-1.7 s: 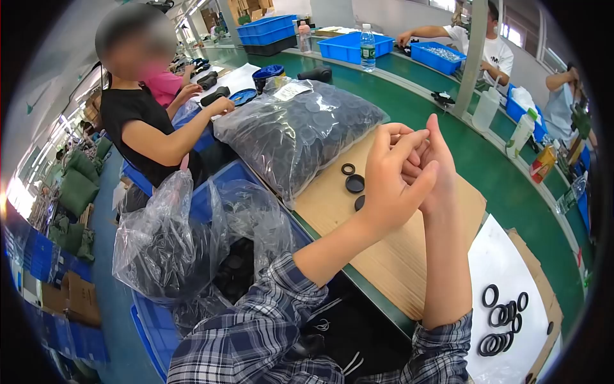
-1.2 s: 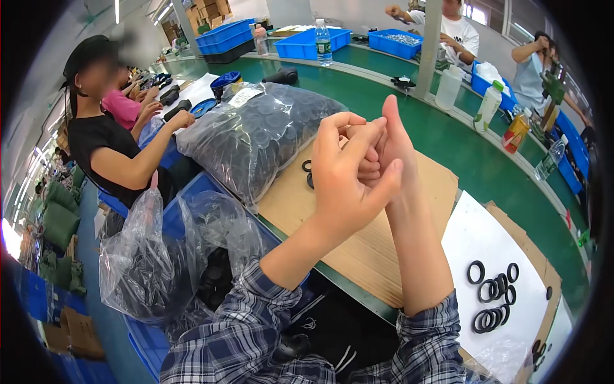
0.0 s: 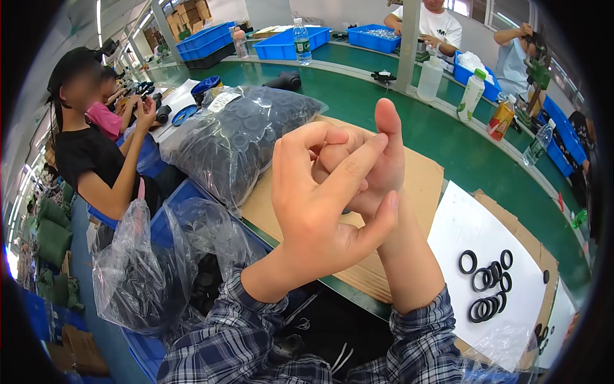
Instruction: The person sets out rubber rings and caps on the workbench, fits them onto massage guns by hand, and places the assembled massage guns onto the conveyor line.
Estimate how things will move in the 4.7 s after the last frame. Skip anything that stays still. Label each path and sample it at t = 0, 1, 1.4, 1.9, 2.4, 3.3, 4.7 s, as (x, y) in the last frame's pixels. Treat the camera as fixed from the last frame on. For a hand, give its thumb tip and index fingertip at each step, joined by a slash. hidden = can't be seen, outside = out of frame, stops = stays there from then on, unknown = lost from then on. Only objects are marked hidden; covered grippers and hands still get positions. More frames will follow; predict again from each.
black massage gun: (285, 83) (285, 83) (285, 83) (285, 83) (285, 83) (364, 103) (420, 195)
left hand: (372, 198)/(374, 140) (348, 150)/(338, 124) (355, 149)/(344, 125) (363, 163)/(333, 122) (379, 171)/(369, 142) (368, 172)/(364, 166) (403, 195)/(425, 224)
right hand: (381, 95)/(359, 172) (351, 100)/(323, 125) (352, 104)/(331, 127) (370, 98)/(373, 120) (404, 98)/(399, 115) (333, 108)/(351, 101) (458, 189)/(449, 188)

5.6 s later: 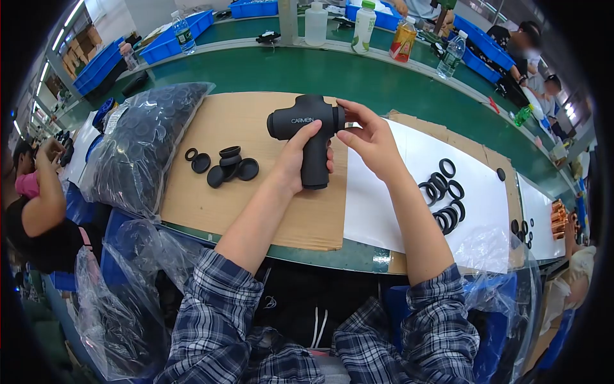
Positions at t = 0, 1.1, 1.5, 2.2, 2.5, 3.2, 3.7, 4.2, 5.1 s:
black massage gun: (311, 130) (312, 131) (312, 130) (313, 132) (314, 134) (317, 136) (318, 138) (322, 136) (306, 165)
black rubber ring: (341, 117) (342, 119) (341, 117) (346, 118) (346, 119) (351, 123) (349, 126) (351, 127) (340, 148)
left hand: (315, 120)/(327, 141) (321, 122)/(329, 142) (317, 118)/(331, 143) (321, 121)/(332, 142) (327, 125)/(333, 143) (328, 128)/(338, 144) (327, 127)/(339, 147) (326, 124)/(341, 149) (333, 171)/(337, 176)
right hand: (341, 135)/(338, 103) (344, 135)/(338, 103) (347, 134)/(336, 101) (346, 132)/(344, 103) (345, 131)/(343, 105) (347, 134)/(352, 126) (347, 126)/(347, 124) (345, 129)/(352, 116) (334, 125)/(329, 122)

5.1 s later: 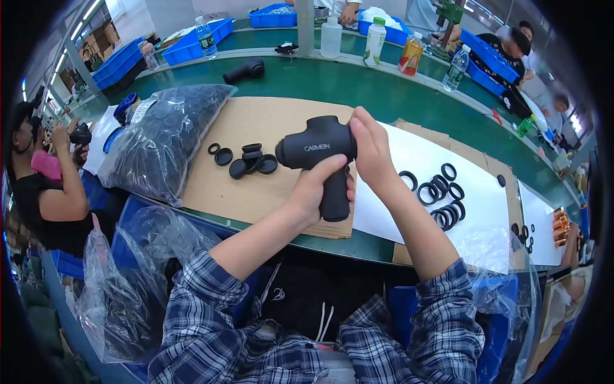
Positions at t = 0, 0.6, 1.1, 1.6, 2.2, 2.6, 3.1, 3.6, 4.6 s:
black massage gun: (324, 154) (309, 170) (274, 229) (213, 127) (255, 111) (280, 118) (284, 125) (286, 130) (295, 132)
black round end cap: (268, 164) (268, 164) (268, 164) (269, 156) (324, 226) (338, 232) (355, 239) (351, 164) (344, 162)
left hand: (346, 160)/(349, 167) (341, 191)/(337, 176) (281, 205)/(282, 194) (243, 133)/(242, 132) (276, 105)/(279, 110) (300, 112)/(303, 115) (304, 116)/(305, 118) (300, 119)/(307, 125) (311, 124)/(317, 128)
right hand: (348, 122)/(343, 121) (349, 137)/(339, 144) (294, 189)/(298, 198) (263, 170)/(270, 151) (325, 128)/(328, 126) (309, 238)/(318, 206) (350, 246)/(361, 227) (344, 177)/(350, 163) (341, 163)/(347, 157)

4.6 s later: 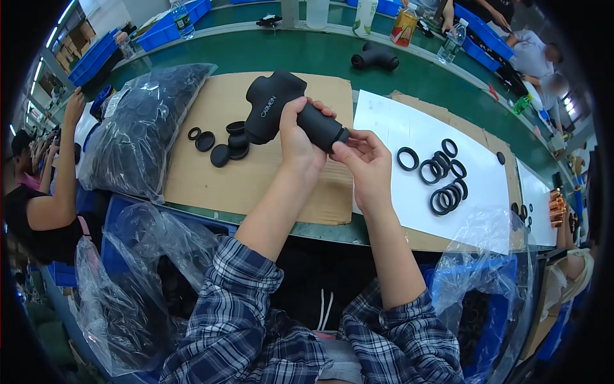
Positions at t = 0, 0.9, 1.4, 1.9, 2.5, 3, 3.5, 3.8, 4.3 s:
black massage gun: (284, 108) (312, 106) (331, 111) (354, 101) (417, 73) (385, 59) (421, 65) stops
black massage gun: (375, 58) (375, 58) (375, 58) (375, 58) (375, 58) (464, 85) (459, 74) (416, 81) (357, 99)
black round end cap: (341, 140) (357, 145) (373, 152) hidden hidden hidden hidden hidden hidden
left hand: (302, 99)/(309, 103) (317, 95)/(328, 102) (342, 96)/(350, 104) (346, 89)/(355, 88) (408, 77)/(403, 87) (381, 48)/(359, 60) (420, 72)/(409, 78) (403, 86)/(402, 96) (361, 103)/(365, 109)
right hand: (339, 142)/(344, 134) (370, 126)/(384, 130) (385, 130)/(387, 125) (370, 150)/(380, 112) (396, 119)/(388, 113) (438, 86)/(446, 86) (436, 92)/(438, 87) (403, 146)/(398, 128) (429, 181)/(430, 159)

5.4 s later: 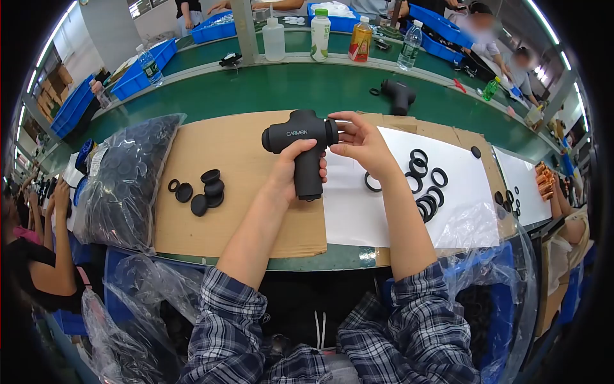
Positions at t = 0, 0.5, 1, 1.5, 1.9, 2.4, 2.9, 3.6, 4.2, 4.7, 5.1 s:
black massage gun: (303, 142) (303, 145) (316, 148) (306, 143) (313, 147) (311, 149) (304, 144) (192, 191) (175, 147) (224, 141) (222, 139)
black round end cap: (210, 177) (210, 177) (210, 177) (210, 177) (210, 177) (210, 177) (210, 177) (219, 173) (230, 169) (270, 141) (271, 142)
left hand: (312, 140)/(320, 151) (317, 146)/(322, 157) (325, 149)/(330, 159) (314, 141)/(320, 154) (317, 144)/(325, 158) (317, 142)/(328, 157) (320, 148)/(323, 156) (215, 196)/(207, 179) (179, 131)/(192, 135) (224, 125)/(239, 128) (226, 123)/(238, 125)
right hand: (333, 151)/(330, 118) (332, 134)/(332, 140) (336, 125)/(339, 128) (335, 138)/(333, 128) (330, 143)/(332, 136) (327, 130)/(337, 128) (333, 106)/(328, 122) (224, 150)/(230, 165) (228, 184)/(232, 140) (265, 157)/(273, 136) (264, 158)/(275, 137)

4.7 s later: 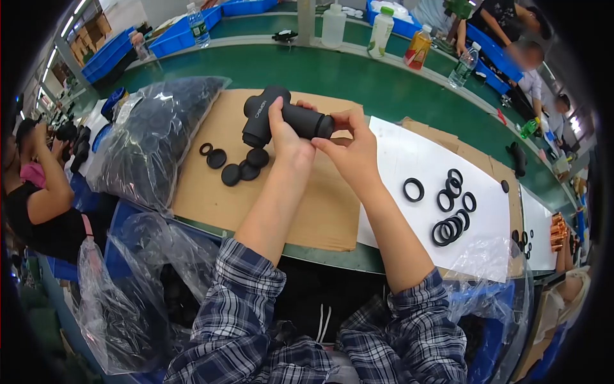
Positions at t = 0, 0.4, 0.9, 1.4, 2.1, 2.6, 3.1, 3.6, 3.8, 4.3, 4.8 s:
black massage gun: (276, 114) (276, 112) (281, 110) (282, 110) (287, 111) (290, 113) (290, 116) (300, 105) (299, 106) (303, 100) (286, 123)
black round end cap: (326, 126) (327, 127) (330, 136) (332, 134) (332, 141) (332, 143) (332, 142) (337, 148) hidden hidden hidden
left hand: (278, 98)/(292, 105) (284, 96)/(295, 102) (292, 98)/(303, 106) (291, 98)/(303, 105) (302, 99)/(310, 107) (303, 102)/(310, 109) (305, 103)/(311, 109) (321, 104)/(320, 102) (326, 104)/(326, 101) (330, 100)/(326, 93) (308, 132)/(313, 123)
right hand: (318, 141)/(331, 121) (317, 142)/(332, 123) (339, 117)/(332, 149) (325, 129)/(328, 136) (332, 131)/(338, 123) (341, 125)/(354, 117) (345, 131)/(353, 129) (326, 161)/(336, 143) (327, 143)/(340, 115) (319, 153)/(328, 126) (360, 112)/(345, 109)

